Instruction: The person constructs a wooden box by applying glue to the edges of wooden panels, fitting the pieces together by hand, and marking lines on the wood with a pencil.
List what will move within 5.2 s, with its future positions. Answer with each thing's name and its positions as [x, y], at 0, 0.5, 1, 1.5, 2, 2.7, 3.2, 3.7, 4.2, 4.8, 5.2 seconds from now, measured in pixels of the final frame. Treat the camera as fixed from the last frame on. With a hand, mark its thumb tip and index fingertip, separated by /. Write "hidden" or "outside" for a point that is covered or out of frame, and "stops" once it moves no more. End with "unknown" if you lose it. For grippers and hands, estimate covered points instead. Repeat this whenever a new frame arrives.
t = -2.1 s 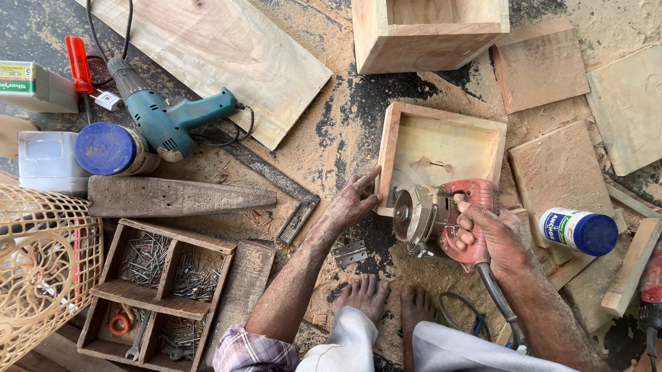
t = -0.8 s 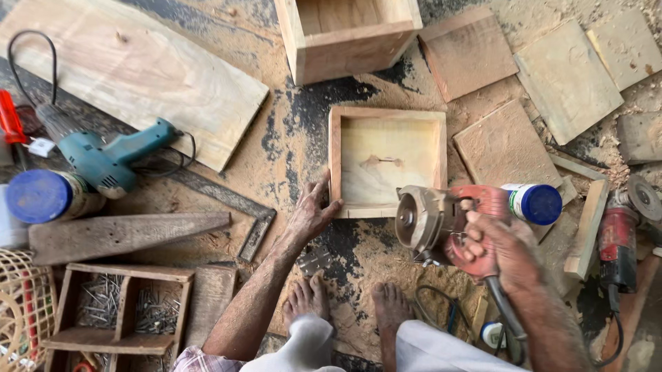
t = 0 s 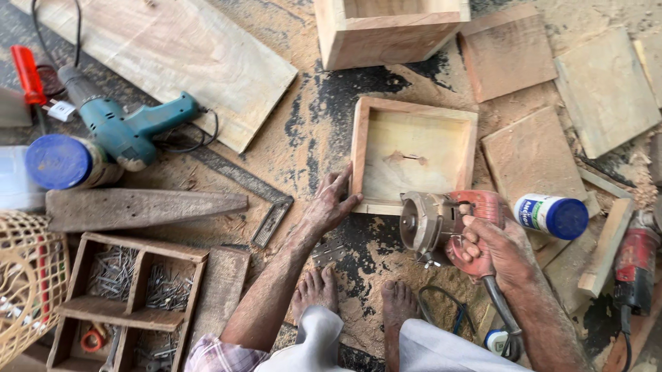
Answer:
red electric circular saw: [452, 227] [448, 228] [450, 225] [493, 234] [476, 248] [453, 234] [451, 237] [450, 237] stops
left hand: [361, 197]/[348, 165] [360, 197]/[347, 165] [362, 198]/[349, 166] [357, 199]/[342, 168] [332, 190]/[322, 162] [336, 190]/[325, 162] stops
right hand: [468, 221]/[467, 211] [467, 218]/[463, 209] [466, 216]/[466, 205] [526, 232]/[517, 223] [499, 245]/[493, 231] [469, 234]/[471, 224] [467, 237]/[466, 227] [465, 238]/[464, 228] [462, 237]/[464, 229] stops

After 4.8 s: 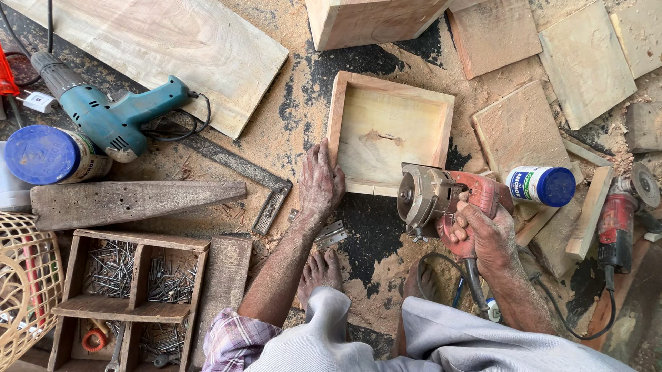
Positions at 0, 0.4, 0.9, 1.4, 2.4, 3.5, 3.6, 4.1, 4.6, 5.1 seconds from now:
red electric circular saw: [449, 205] [449, 203] [461, 206] [484, 218] [476, 207] [474, 205] [475, 204] [474, 203] [493, 209] [479, 209]
right hand: [462, 206]/[461, 198] [461, 205]/[460, 197] [480, 213]/[479, 197] [504, 219]/[504, 209] [494, 212]/[493, 201] [491, 210]/[490, 200] [491, 210]/[490, 200] [489, 209]/[488, 200] [512, 218]/[507, 202] [493, 212]/[492, 199]

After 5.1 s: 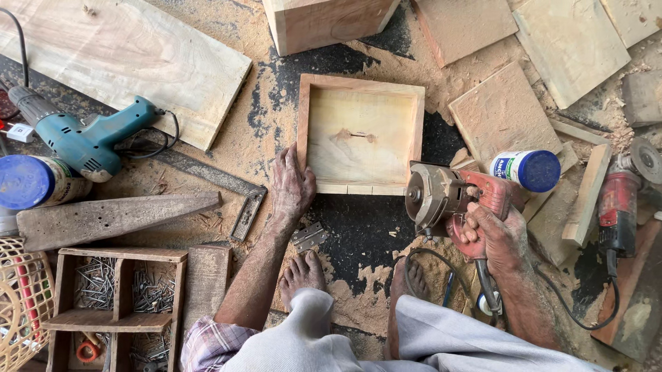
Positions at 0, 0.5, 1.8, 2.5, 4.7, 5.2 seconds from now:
red electric circular saw: [459, 205] [453, 199] [482, 211] [474, 216] hidden hidden
shallow wooden box lid: [360, 135] [360, 135] [360, 135] [360, 135] [366, 148] [375, 157]
left hand: [306, 172]/[290, 145] [305, 172]/[290, 144] [301, 164]/[288, 142] [266, 166]/[263, 156] [364, 147]/[359, 146] [370, 183]/[364, 175]
right hand: [472, 207]/[473, 193] [467, 203]/[468, 189] [504, 220]/[502, 202] [498, 225]/[495, 209] [594, 244]/[586, 241] [502, 241]/[494, 203]

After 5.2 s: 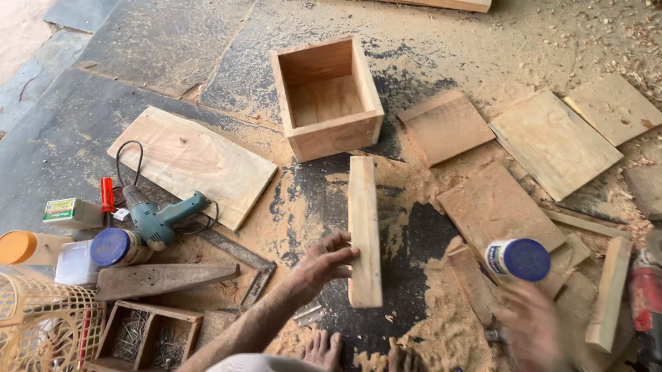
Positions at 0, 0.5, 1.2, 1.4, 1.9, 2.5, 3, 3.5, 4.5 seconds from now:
shallow wooden box lid: [364, 231] [394, 181] [364, 213] [364, 220] [371, 221] [368, 221] [372, 225] [361, 228] [338, 228]
small metal hinge: [302, 291] [302, 291] [294, 229] [305, 215] [347, 198] [342, 197] [342, 162] [364, 168] [386, 237]
left hand: [353, 249]/[356, 246] [297, 235]/[299, 219] [283, 226]/[298, 221] [300, 211]/[314, 208] [330, 196]/[334, 205] [342, 203]/[352, 182] [348, 165]/[350, 183] [366, 175]/[355, 194] [380, 241]/[381, 235]
right hand: [476, 314]/[488, 284] [376, 206]/[413, 151] [348, 233]/[379, 184] [346, 238]/[379, 189] [344, 223]/[350, 204] [348, 214]/[349, 204] [345, 224]/[365, 190] [349, 236]/[391, 195] [393, 276]/[396, 243]

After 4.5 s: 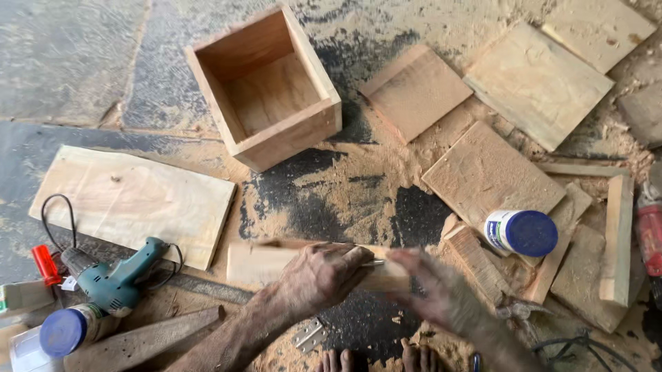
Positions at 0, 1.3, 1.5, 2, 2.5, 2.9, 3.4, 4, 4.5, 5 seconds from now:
shallow wooden box lid: [316, 268] [395, 320] [403, 342] [379, 336] stops
small metal hinge: [370, 262] [363, 248] [372, 266] [316, 274] [335, 282] [340, 281] [344, 265] [343, 296] [345, 287] [345, 288]
blue pen: [475, 363] [475, 363] [475, 363] [475, 363] [475, 363] [475, 363] [527, 369] [361, 329] [366, 315] [364, 327]
left hand: [365, 271]/[365, 262] [374, 257]/[377, 254] [382, 270]/[383, 262] [322, 280]/[325, 295] [343, 285]/[341, 303] [344, 290]/[340, 297] [347, 278]/[338, 278] [352, 306]/[343, 279] [352, 315]/[337, 272] [350, 312]/[337, 280]
right hand: [391, 294]/[383, 259] outside/[406, 296] outside/[417, 303] outside/[422, 344] outside outside [518, 371]/[505, 368] [357, 361]/[368, 314] [364, 323]/[380, 324] [358, 330]/[376, 326]

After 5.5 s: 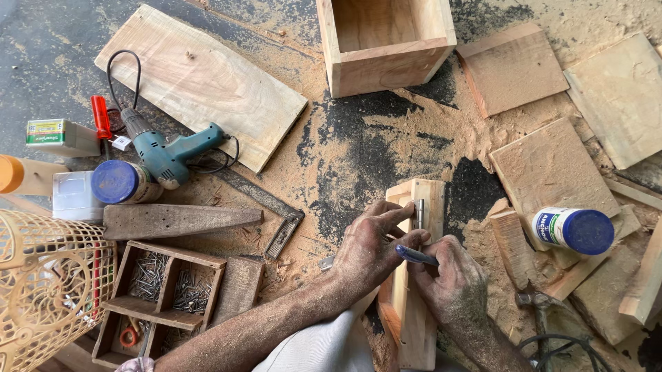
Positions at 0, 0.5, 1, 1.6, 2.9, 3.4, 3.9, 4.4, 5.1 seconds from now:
blue pen: [418, 256] [411, 253] [446, 259] [533, 261] [477, 254] [479, 286] [482, 276] [481, 292] [501, 327]
left hand: [423, 239]/[411, 211] [420, 241]/[411, 216] [422, 242]/[410, 217] [425, 245]/[413, 223] [423, 241]/[420, 223] [422, 240]/[418, 222] [426, 240]/[420, 223] [428, 246]/[417, 226] [415, 240]/[410, 231]
right hand: [409, 258]/[426, 256] [409, 257]/[426, 255] [437, 259]/[429, 243] [523, 256]/[487, 248] [457, 248]/[454, 225] [461, 282]/[456, 261] [463, 269]/[454, 243] [460, 285]/[449, 263] [451, 329]/[456, 294]

